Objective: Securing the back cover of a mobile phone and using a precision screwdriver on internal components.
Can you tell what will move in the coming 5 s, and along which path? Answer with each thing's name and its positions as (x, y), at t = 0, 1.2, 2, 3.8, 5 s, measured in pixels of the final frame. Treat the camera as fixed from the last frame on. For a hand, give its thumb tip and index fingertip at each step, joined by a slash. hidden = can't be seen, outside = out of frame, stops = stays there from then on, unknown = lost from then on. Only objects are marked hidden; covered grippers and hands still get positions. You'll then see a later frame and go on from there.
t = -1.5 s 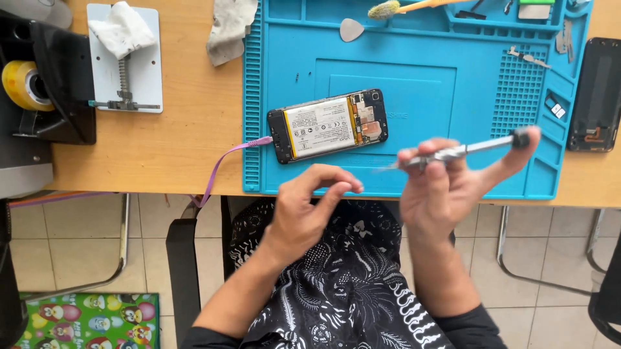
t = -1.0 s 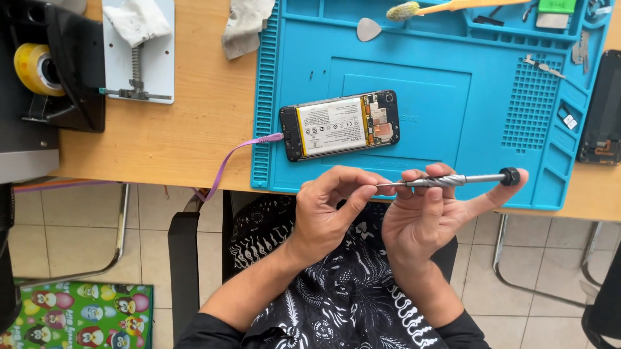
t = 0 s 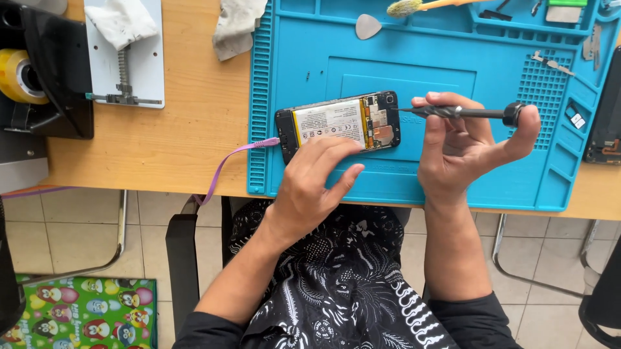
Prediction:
silver precision screwdriver: (454, 112) (435, 75) (434, 80) (475, 101) (475, 101)
blue-black phone back cover: (606, 109) (606, 109) (606, 109) outside (336, 122)
left hand: (360, 164)/(359, 147) (361, 168)/(356, 152) (362, 167)/(359, 155) (376, 175)/(380, 153) (270, 121)/(300, 114)
right hand: (438, 113)/(520, 110) (420, 87)/(486, 54) (417, 83)/(480, 63) outside (386, 130)/(388, 134)

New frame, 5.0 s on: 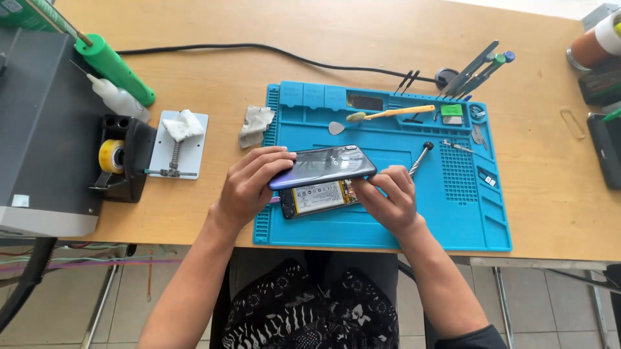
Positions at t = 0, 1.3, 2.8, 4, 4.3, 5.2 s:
blue-black phone back cover: (320, 167) (310, 172) (329, 185) (333, 184) (330, 181) (324, 186)
small metal bracket: (458, 146) (458, 146) (458, 146) hidden hidden (273, 233)
left hand: (279, 167)/(297, 163) (287, 169)/(297, 168) (289, 192)/(310, 179) (294, 214)/(293, 188) (351, 230)/(349, 209) (253, 228)/(259, 223)
right hand: (354, 180)/(357, 183) (355, 195)/(363, 204) (382, 224)/(380, 209) (468, 151)/(469, 149) (406, 204)/(404, 207) (351, 210)/(333, 165)

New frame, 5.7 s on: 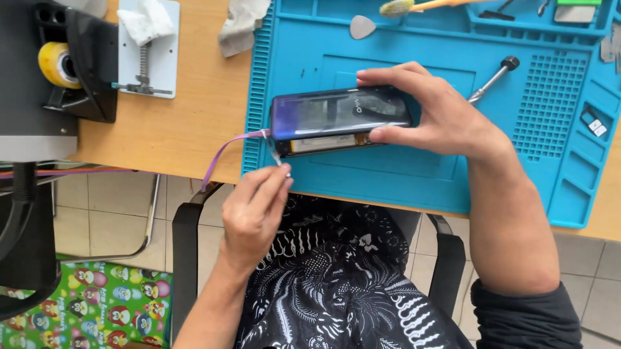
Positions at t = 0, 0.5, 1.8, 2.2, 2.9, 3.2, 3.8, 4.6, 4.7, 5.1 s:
left hand: (287, 180)/(288, 166) (361, 153)/(364, 148) (366, 141)/(371, 138) (365, 138)/(371, 136) (364, 139)/(370, 136) (361, 140)/(368, 138) (359, 141)/(365, 141) (367, 142)/(371, 136) (366, 151)/(370, 136) (357, 157)/(361, 126)
right hand: (371, 138)/(360, 76) (374, 133)/(364, 72) (369, 126)/(366, 69) (367, 129)/(365, 70) (367, 129)/(365, 73) (367, 129)/(365, 74) (365, 132)/(363, 77) (366, 128)/(367, 69) (367, 127)/(367, 67) (374, 119)/(369, 63)

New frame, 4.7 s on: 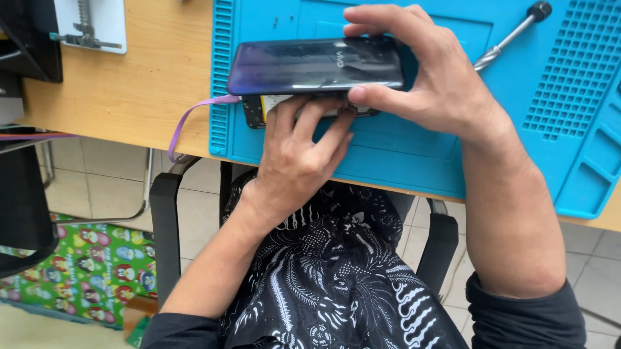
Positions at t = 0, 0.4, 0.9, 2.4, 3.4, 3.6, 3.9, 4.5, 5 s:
silver precision screwdriver: (489, 57) (489, 57) (489, 57) (481, 178) (375, 197) (374, 196) (380, 193) (375, 188) (374, 186)
blue-black phone back cover: (318, 66) (307, 64) (306, 58) (295, 91) stops
left hand: (348, 124)/(353, 107) (338, 131)/(342, 94) (329, 118)/(349, 92) (258, 168)/(261, 162) (273, 194)/(277, 189) (275, 195)/(280, 189) (280, 185)/(284, 185) (275, 180)/(282, 171) (277, 179)/(284, 168)
right hand: (347, 95)/(349, 15) (356, 85)/(352, 10) (356, 90)/(355, 13) (483, 185)/(497, 169) (398, 204)/(389, 194) (400, 202)/(391, 194) (400, 200)/(399, 192) (398, 198)/(395, 192) (397, 192)/(393, 185)

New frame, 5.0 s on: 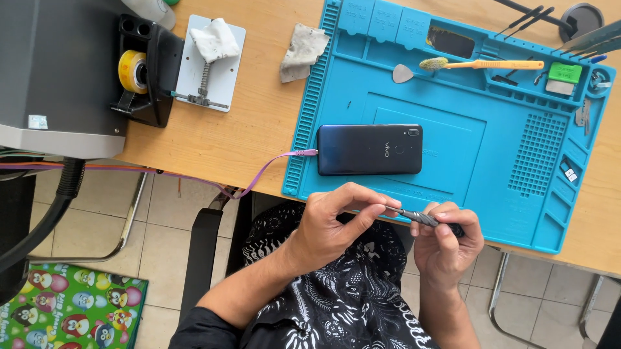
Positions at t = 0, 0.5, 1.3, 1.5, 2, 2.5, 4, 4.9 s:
silver precision screwdriver: (425, 219) (431, 205) (480, 183) (495, 177) (516, 188) (487, 186) (428, 167) (425, 165)
blue-black phone back cover: (370, 149) (370, 149) (371, 149) (370, 149) (377, 156) (373, 194) (377, 199) (377, 199)
left hand: (382, 209)/(385, 202) (392, 203)/(394, 198) (363, 170)/(344, 118) (362, 172)/(344, 118) (352, 177)/(359, 130) (355, 211)/(367, 210) (338, 93)/(342, 102) (329, 93)/(340, 97)
right hand: (441, 224)/(437, 220) (452, 210)/(471, 190) (484, 183)/(549, 187) (501, 175)/(566, 184) (528, 186)/(592, 204) (480, 184)/(557, 196) (414, 179)/(450, 169) (413, 172)/(447, 159)

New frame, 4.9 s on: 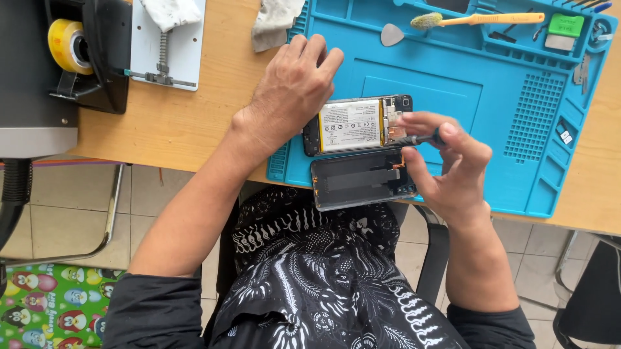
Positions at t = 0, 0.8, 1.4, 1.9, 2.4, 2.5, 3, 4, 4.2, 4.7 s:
silver precision screwdriver: (419, 140) (423, 136) (418, 137) (514, 168) (492, 179) (489, 179) (520, 147) (432, 90) (420, 87) (424, 76)
left hand: (308, 64)/(321, 68) (372, 139)/(379, 131) (370, 139)/(375, 132) (393, 163)/(395, 158) (409, 187)/(411, 183) (409, 182)/(412, 180) (393, 155)/(398, 123) (380, 154)/(383, 112) stops
right hand: (406, 148)/(445, 133) (407, 146)/(450, 129) (405, 146)/(447, 129) (481, 171)/(589, 167) (488, 189)/(570, 185) (485, 183)/(572, 184) (497, 129)/(606, 164) (418, 98)/(477, 76) (409, 100)/(451, 75) (403, 86)/(453, 58)

